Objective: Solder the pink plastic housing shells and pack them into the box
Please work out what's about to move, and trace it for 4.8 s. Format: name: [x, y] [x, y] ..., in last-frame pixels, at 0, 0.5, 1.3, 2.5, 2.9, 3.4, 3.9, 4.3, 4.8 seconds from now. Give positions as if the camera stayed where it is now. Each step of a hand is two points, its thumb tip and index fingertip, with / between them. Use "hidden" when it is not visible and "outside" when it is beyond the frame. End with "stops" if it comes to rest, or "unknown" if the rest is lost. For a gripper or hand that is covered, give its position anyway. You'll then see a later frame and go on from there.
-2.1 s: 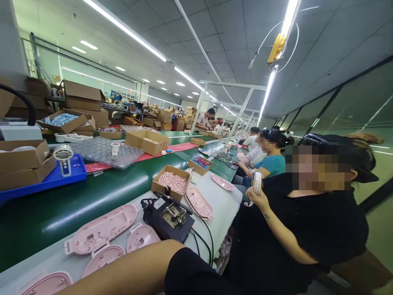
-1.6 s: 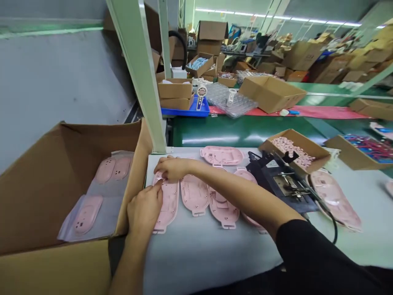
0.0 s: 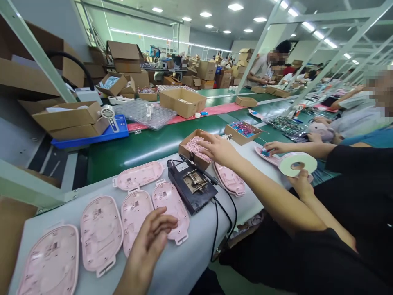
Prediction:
soldering iron: [208, 175] [221, 171] [199, 215] [198, 214] [197, 216] [194, 217] [173, 213] [170, 217] [169, 221]
left hand: [160, 228]/[163, 211] [180, 245]/[180, 218] [175, 234]/[179, 221] [175, 235]/[179, 221] [175, 235]/[180, 220] [177, 233]/[180, 218] [166, 254]/[155, 223] [165, 252]/[155, 223] [164, 250]/[156, 223]
right hand: [202, 153]/[198, 149] [216, 167]/[210, 167] [182, 208]/[178, 204] [181, 206]/[177, 204] [182, 208]/[177, 206] [179, 210]/[173, 207] [155, 209]/[152, 211] [154, 213]/[150, 214] [150, 216]/[148, 216]

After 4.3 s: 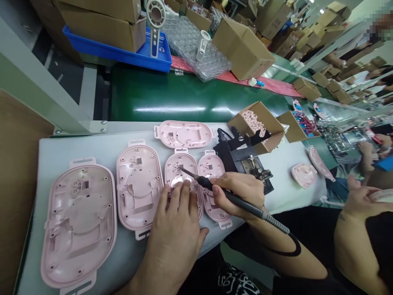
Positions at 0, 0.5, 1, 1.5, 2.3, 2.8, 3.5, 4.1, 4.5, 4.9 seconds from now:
soldering iron: [230, 196] [229, 200] [253, 180] [223, 146] [215, 150] [214, 150] [215, 150] [243, 151] [202, 183] [185, 181]
left hand: [206, 223]/[195, 190] [207, 222]/[196, 190] [208, 224]/[198, 186] [166, 136]/[158, 128] [167, 139]/[161, 134] [167, 139]/[160, 136] [165, 139]/[160, 138] [169, 140]/[160, 129] [147, 235]/[145, 206] [138, 232]/[146, 205]
right hand: [214, 186]/[212, 186] [211, 188]/[209, 187] [223, 165]/[219, 165] [207, 140]/[204, 147] [200, 147]/[199, 149] [199, 147]/[199, 150] [199, 147]/[199, 150] [221, 137]/[219, 140] [176, 170]/[186, 181] [163, 174]/[173, 182]

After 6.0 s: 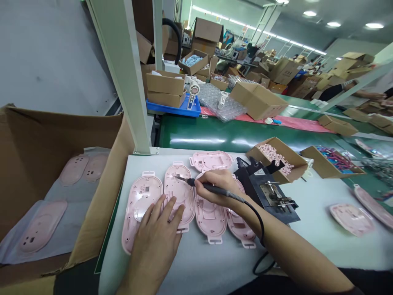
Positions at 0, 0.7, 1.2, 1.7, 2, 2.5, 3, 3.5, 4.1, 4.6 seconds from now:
soldering iron: [212, 188] [213, 188] [209, 190] [211, 191] [211, 191] [184, 199] [182, 201] [181, 201] [186, 200] [300, 181]
pink plastic housing shell: [141, 209] [141, 209] [141, 209] [141, 209] [141, 209] [141, 209] [141, 209] [141, 209] [141, 209] [167, 189]
left hand: [171, 225]/[182, 207] [172, 226]/[182, 208] [172, 228]/[183, 208] [172, 228]/[183, 207] [173, 228]/[183, 207] [165, 239]/[163, 210] [164, 236]/[162, 209] [163, 233]/[162, 210] [158, 232]/[161, 209] [182, 213]/[175, 193]
right hand: [198, 182]/[201, 186] [199, 182]/[203, 186] [197, 184]/[201, 189] [198, 185]/[202, 190] [198, 185]/[202, 191] [166, 195]/[170, 199] [165, 197]/[170, 201] [164, 199]/[170, 204] [163, 200]/[167, 201] [303, 183]/[291, 176]

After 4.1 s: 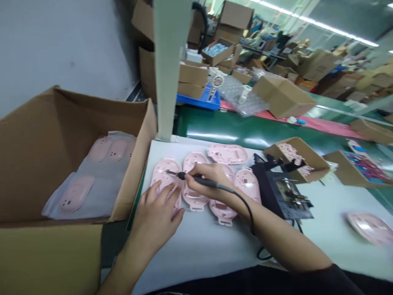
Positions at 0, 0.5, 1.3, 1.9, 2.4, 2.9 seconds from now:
soldering iron: [203, 181] [317, 178] [304, 186] stops
pink plastic housing shell: [166, 182] [188, 170] [201, 170] [207, 172] [214, 174] [214, 174]
pink plastic housing shell: [247, 188] [247, 188] [239, 188] stops
pink plastic housing shell: [228, 154] [228, 154] [228, 154] [242, 147] [258, 140] [218, 187]
left hand: [175, 206]/[178, 188] [197, 193]/[191, 176] [209, 187]/[203, 175] unknown
right hand: [184, 178]/[186, 179] [319, 180]/[308, 173] [252, 217]/[240, 205] unknown

